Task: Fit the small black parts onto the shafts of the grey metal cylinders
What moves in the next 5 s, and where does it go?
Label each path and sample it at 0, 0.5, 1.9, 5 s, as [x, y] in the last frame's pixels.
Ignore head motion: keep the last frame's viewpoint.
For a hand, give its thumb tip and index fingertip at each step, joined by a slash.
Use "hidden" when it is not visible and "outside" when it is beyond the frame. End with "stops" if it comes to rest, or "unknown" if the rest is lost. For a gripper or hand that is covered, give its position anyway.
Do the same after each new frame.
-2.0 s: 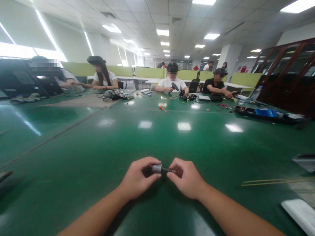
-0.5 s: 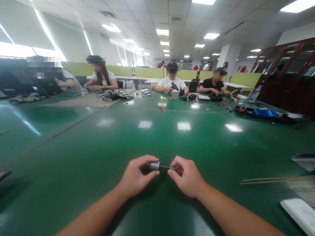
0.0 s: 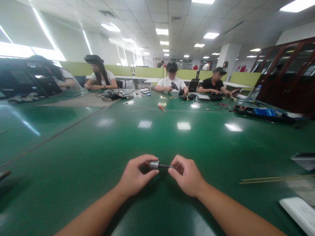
right hand: [170, 171]/[173, 172] [171, 170]/[173, 172] [172, 170]/[174, 171] [158, 212]/[156, 198]

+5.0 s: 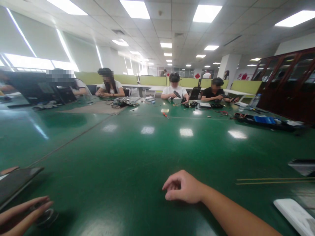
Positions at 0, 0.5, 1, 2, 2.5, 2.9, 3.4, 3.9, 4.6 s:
grey metal cylinder with shaft: [46, 217] [84, 191] [106, 175] [167, 167] stops
right hand: [165, 202]/[162, 193] [164, 202]/[162, 193] [165, 195]/[165, 189] [175, 172]/[173, 168] [174, 172]/[172, 170] [174, 172]/[173, 171] stops

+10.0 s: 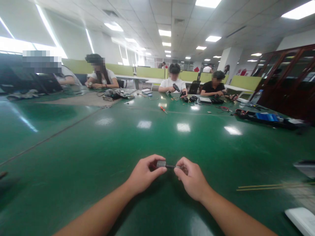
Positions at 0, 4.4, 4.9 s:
right hand: [175, 169]/[177, 172] [169, 176]/[164, 183] [169, 178]/[165, 179]

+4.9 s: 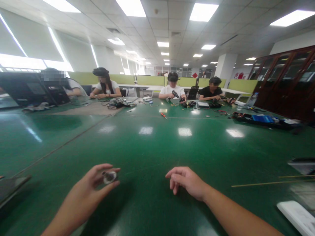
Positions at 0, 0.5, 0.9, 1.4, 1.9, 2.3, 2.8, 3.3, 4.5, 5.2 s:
grey metal cylinder with shaft: [109, 177] [166, 171] [165, 168] stops
left hand: [119, 177]/[113, 168] [170, 177]/[172, 165] [168, 174]/[168, 167] [169, 171]/[168, 167] stops
right hand: [170, 176]/[167, 178] [178, 173]/[175, 160] [176, 177]/[173, 166] [173, 173]/[171, 170] [173, 171]/[172, 173] [173, 171]/[173, 174] [174, 171]/[174, 174] stops

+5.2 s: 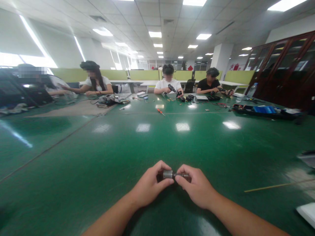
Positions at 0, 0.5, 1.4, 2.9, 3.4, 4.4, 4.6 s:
grey metal cylinder with shaft: [168, 174] [167, 174] [167, 173] [166, 171] stops
left hand: [172, 180]/[171, 173] [172, 180]/[170, 173] [172, 179]/[170, 172] [170, 175]/[169, 169] [170, 173]/[168, 168] unknown
right hand: [177, 177]/[178, 182] [177, 177]/[179, 181] [178, 176]/[180, 180] [180, 172]/[181, 178] [181, 170]/[183, 177] stops

